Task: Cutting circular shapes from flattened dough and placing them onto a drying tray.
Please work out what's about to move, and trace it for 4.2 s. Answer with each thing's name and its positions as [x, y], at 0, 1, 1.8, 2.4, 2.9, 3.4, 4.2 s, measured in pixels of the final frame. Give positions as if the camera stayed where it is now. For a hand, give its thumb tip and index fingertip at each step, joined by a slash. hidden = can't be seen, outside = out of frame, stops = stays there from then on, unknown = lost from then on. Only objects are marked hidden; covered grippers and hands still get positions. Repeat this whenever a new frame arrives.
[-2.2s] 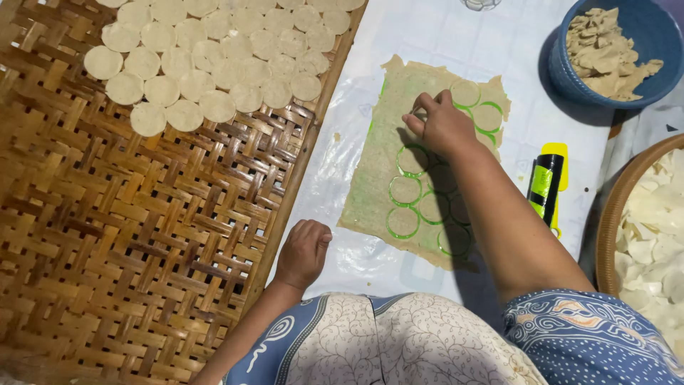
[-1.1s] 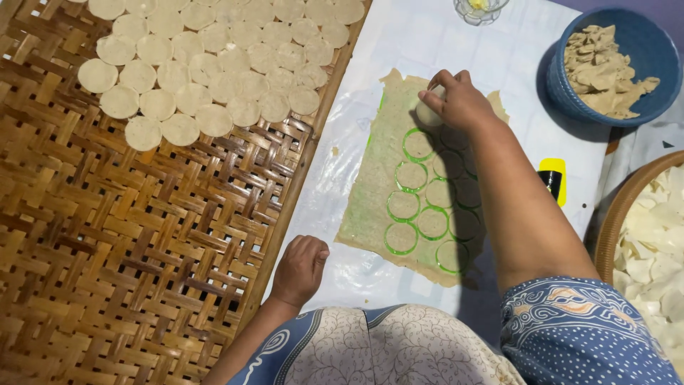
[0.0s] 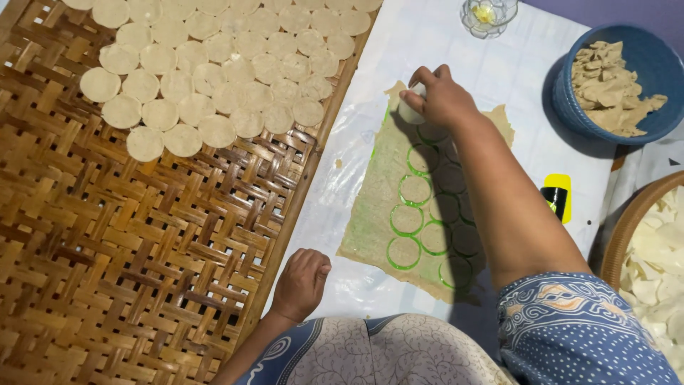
clear plastic cutter cup: [413, 108] [399, 115] [385, 139] [377, 183] [370, 186] [369, 208] [354, 223]
right hand: [403, 93]/[414, 85] [394, 97]/[404, 88] [380, 136]/[390, 127] [379, 160]/[386, 147] [372, 171]/[381, 160] [375, 175]/[383, 162] [361, 196]/[370, 186]

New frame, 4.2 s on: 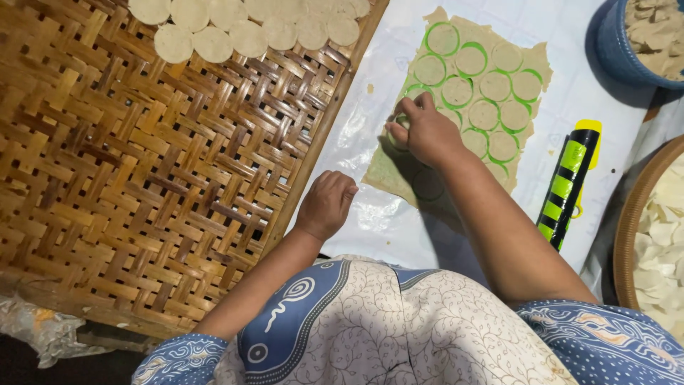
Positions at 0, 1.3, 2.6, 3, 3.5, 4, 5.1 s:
clear plastic cutter cup: [399, 130] [389, 160] outside stops
yellow spatula: [591, 139] [591, 139] [591, 139] [607, 146] [579, 179] [530, 190] [547, 195]
ragged strip of dough trimmings: hidden hidden [510, 172] [510, 172] [510, 172] [512, 170] [529, 164]
right hand: [391, 125]/[400, 117] [377, 162]/[383, 150] [590, 181]/[599, 173] [592, 169]/[598, 171] [534, 209]/[528, 209] [515, 213]/[513, 192] [527, 215]/[531, 198]

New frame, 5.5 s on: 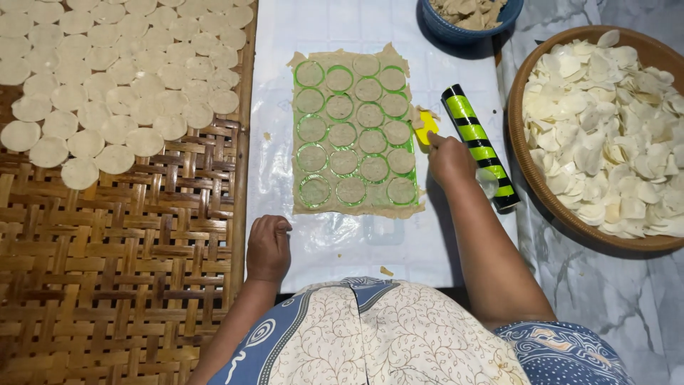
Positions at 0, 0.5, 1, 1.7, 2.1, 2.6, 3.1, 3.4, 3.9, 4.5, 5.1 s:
yellow spatula: [426, 129] [426, 110] [421, 72] [423, 61] [413, 36] [414, 39] [405, 49] [388, 35] [367, 34] [404, 48] [445, 147]
ragged strip of dough trimmings: [421, 115] [415, 98] [409, 63] [407, 59] [402, 37] [391, 26] [387, 28] [372, 21] [360, 23] [373, 30] [373, 30]
right hand: [435, 147]/[430, 137] [431, 129]/[427, 118] [428, 89]/[423, 79] [432, 79]/[428, 71] [425, 52]/[419, 47] [444, 63]/[430, 49] [422, 62]/[414, 56] [409, 57]/[400, 37] [398, 44]/[380, 38] [427, 52]/[424, 54] [460, 179]/[456, 173]

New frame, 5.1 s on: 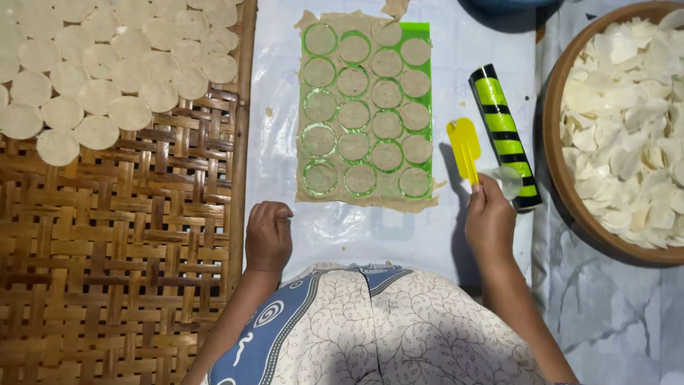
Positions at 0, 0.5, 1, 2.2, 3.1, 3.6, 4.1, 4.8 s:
yellow spatula: [465, 150] [443, 222] [431, 226] [429, 180] [392, 213] [365, 214] [367, 168] [349, 196]
crumpled lump of dough trimmings: [401, 204] [405, 205] [395, 214] [367, 217] [362, 216] [337, 222] stops
right hand: [479, 187]/[474, 179] [462, 260]/[458, 243] [449, 261]/[442, 250] [448, 212]/[445, 205] [424, 231]/[418, 223] [396, 230]/[388, 224] [395, 190]/[394, 183] [387, 202]/[379, 202]

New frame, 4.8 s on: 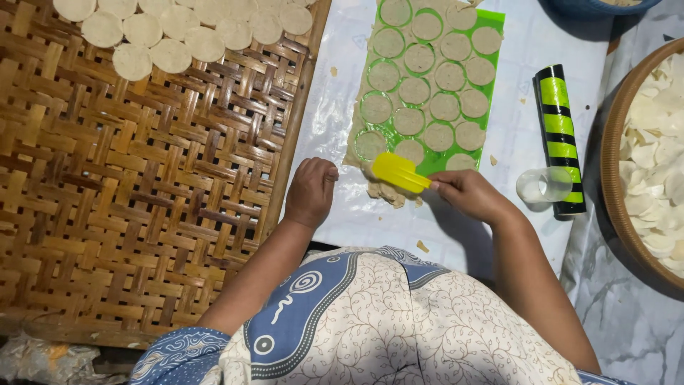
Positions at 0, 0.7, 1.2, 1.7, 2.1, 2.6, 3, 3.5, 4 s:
yellow spatula: [401, 172] [385, 181] [368, 176] [342, 119] [349, 159] [391, 182] [499, 203] [492, 205] [483, 197]
crumpled lump of dough trimmings: [385, 192] [361, 186] [347, 163] [328, 110] [335, 127] stops
left hand: [334, 167]/[334, 179] [332, 165]/[331, 175] [328, 163]/[329, 165] [331, 162]/[322, 152] [328, 164]/[322, 154] [325, 165]/[322, 158] [322, 157]/[324, 158] [348, 161]/[351, 162] [366, 170]/[367, 173]
right hand: [439, 186]/[429, 185] [416, 202]/[410, 192] [394, 188]/[390, 193] [374, 151]/[359, 131] [390, 191]/[370, 167] [406, 221]/[401, 216] [511, 245]/[515, 220] [505, 247]/[501, 223] [496, 241]/[494, 214]

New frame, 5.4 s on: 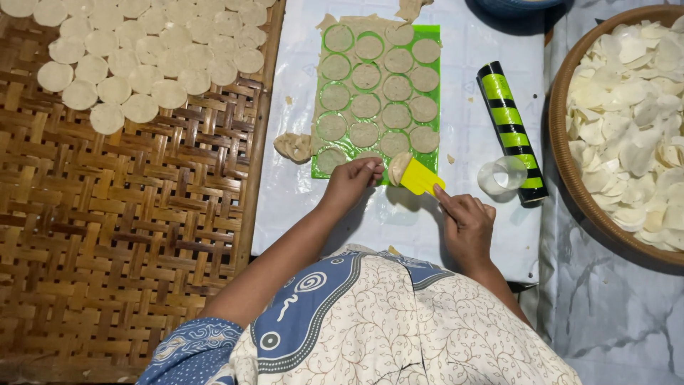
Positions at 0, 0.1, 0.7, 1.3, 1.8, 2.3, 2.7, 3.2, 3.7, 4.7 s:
yellow spatula: [419, 176] [415, 179] [399, 174] [389, 133] [371, 123] [361, 129] [346, 163] [365, 169] [360, 162] [468, 178]
round dough disc: [399, 168] [393, 170] [375, 167] [357, 162] [354, 166] [231, 134] [62, 57] [49, 12] [43, 18] hidden
left hand: [372, 164]/[380, 161] [374, 164]/[381, 161] [367, 164]/[368, 159] [342, 166]/[343, 158] [341, 164]/[340, 156] [211, 132]/[211, 125] [25, 61]/[26, 54] outside outside [209, 132]/[200, 108]
right hand: [442, 205]/[433, 188] [436, 205]/[429, 189] [427, 201]/[415, 184] [371, 176]/[378, 176] [363, 167]/[364, 166] [365, 168]/[361, 160] [359, 191]/[354, 187] [378, 192]/[374, 190] [379, 188]/[370, 180] [485, 214]/[481, 193]

